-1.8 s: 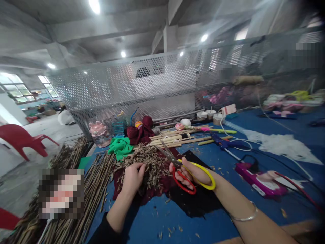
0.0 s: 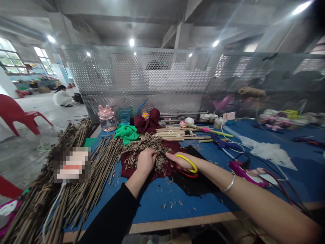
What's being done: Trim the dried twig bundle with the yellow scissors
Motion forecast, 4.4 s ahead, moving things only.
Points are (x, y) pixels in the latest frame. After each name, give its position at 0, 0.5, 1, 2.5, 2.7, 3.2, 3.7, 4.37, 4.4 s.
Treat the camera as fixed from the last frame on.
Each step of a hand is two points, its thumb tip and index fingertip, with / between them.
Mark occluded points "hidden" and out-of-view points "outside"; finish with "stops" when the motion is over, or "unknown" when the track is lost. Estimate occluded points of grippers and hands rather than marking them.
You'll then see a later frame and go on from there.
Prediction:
scissors with yellow and red handles: (179, 163) (187, 165) (183, 168) (176, 166) (175, 165) (177, 167) (182, 165) (181, 168) (181, 168)
left hand: (156, 155)/(158, 154) (158, 158)/(153, 145) (155, 154)/(153, 153) (153, 156)/(153, 156) (153, 158)/(155, 155) (152, 159)/(152, 157) (156, 155)/(152, 147) (152, 152)/(151, 151) (153, 152)/(152, 151)
right hand: (166, 152)/(174, 167) (177, 151)/(179, 169) (173, 152)/(175, 174) (165, 151)/(171, 173) (163, 151)/(171, 172) (164, 157)/(173, 174) (173, 151)/(176, 169) (173, 150)/(173, 172) (173, 150)/(173, 172)

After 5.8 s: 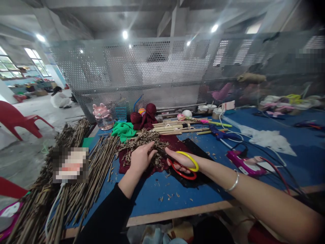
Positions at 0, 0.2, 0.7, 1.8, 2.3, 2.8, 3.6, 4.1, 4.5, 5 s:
scissors with yellow and red handles: (178, 162) (176, 161) (177, 162) (177, 162) (174, 162) (174, 154) (163, 144) (167, 142) (167, 142) (165, 155)
left hand: (155, 151)/(154, 142) (154, 151)/(154, 144) (150, 149)/(151, 147) (153, 145)/(152, 146) (157, 150)/(154, 153) (151, 147)/(151, 144) (157, 151)/(159, 148) (158, 152)/(158, 145) (157, 153)/(160, 151) (149, 144)/(149, 144)
right hand: (167, 148)/(169, 165) (167, 146)/(169, 164) (169, 147)/(171, 165) (166, 155)/(173, 165) (161, 162)/(172, 167) (162, 153)/(172, 159) (156, 150)/(158, 144) (159, 148)/(161, 140) (157, 150)/(159, 141) (157, 160)/(159, 145)

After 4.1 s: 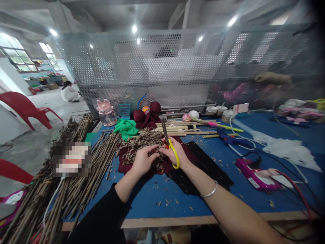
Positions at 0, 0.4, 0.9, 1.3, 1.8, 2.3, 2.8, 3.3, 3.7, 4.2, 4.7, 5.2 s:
scissors with yellow and red handles: (170, 144) (169, 144) (166, 157) (165, 158) (164, 158) (164, 158) (163, 157) (163, 158) (165, 158) (164, 157) (164, 158) (168, 151)
left hand: (158, 154)/(159, 147) (157, 155)/(162, 153) (150, 144)/(150, 145) (155, 146)/(153, 147) (160, 150)/(159, 150) (157, 148)/(156, 149) (157, 147)/(155, 148) (157, 149)/(157, 149) (156, 148)/(153, 148) (155, 148)/(146, 145) (153, 148)/(145, 144) (133, 147)/(129, 150)
right hand: (160, 150)/(163, 142) (158, 152)/(161, 142) (157, 162)/(161, 146) (155, 165)/(159, 146) (155, 162)/(159, 146) (155, 162)/(159, 150) (156, 161)/(160, 152) (155, 162)/(159, 151) (156, 164)/(160, 148) (156, 162)/(160, 152) (156, 163)/(159, 152) (159, 153)/(163, 141)

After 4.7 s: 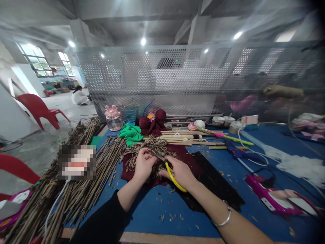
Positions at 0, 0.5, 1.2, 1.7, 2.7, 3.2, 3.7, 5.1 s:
scissors with yellow and red handles: (168, 168) (173, 161) (174, 160) (175, 160) (183, 156) (182, 155) (173, 163) (172, 165)
left hand: (157, 157)/(150, 151) (138, 154)/(134, 156) (139, 146)/(137, 148) (154, 149)/(153, 148) (164, 157)/(161, 150) (162, 157)/(162, 157) unknown
right hand: (161, 172)/(163, 160) (164, 162)/(168, 150) (167, 159)/(170, 150) (167, 161)/(170, 151) (173, 155)/(173, 151) (172, 156)/(174, 148) (163, 169)/(167, 152) (163, 168)/(166, 159)

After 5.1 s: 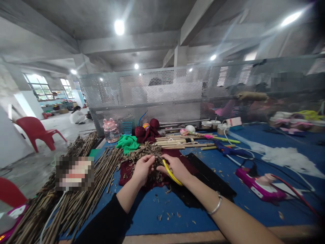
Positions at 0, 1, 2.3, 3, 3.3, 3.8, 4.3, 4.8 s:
scissors with yellow and red handles: (166, 165) (166, 166) (164, 166) (164, 167) (164, 167) (163, 167) (163, 167) (172, 158)
left hand: (156, 157)/(155, 158) (156, 157)/(155, 157) (154, 157)/(153, 157) (154, 157)/(155, 158) (154, 157)/(155, 160) (153, 158)/(156, 160) (152, 158)/(155, 161) (157, 170)/(152, 170)
right hand: (158, 169)/(160, 161) (158, 171)/(160, 159) (156, 171)/(159, 158) (156, 172)/(158, 158) (155, 170)/(158, 162) (155, 171)/(158, 160) (156, 171)/(158, 161) (164, 160)/(167, 151)

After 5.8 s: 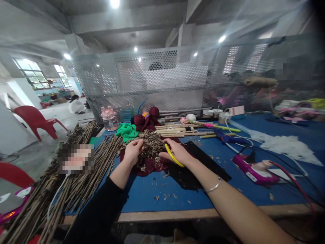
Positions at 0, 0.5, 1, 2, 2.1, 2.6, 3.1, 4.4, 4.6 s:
scissors with yellow and red handles: (168, 149) (165, 152) (165, 152) (163, 154) (163, 153) (162, 155) (162, 156) (172, 151) (172, 154)
left hand: (144, 140)/(144, 142) (149, 141)/(146, 140) (148, 143)/(147, 140) (150, 144)/(144, 141) (150, 144)/(144, 142) (148, 145)/(141, 145) (151, 147)/(143, 147) (145, 140)/(142, 140) (144, 139)/(141, 139)
right hand: (160, 154)/(163, 143) (157, 159)/(159, 144) (157, 155)/(160, 151) (155, 159)/(158, 148) (155, 159)/(157, 148) (155, 158)/(159, 155) (154, 160)/(159, 153) (163, 153)/(167, 149) (164, 157)/(168, 152)

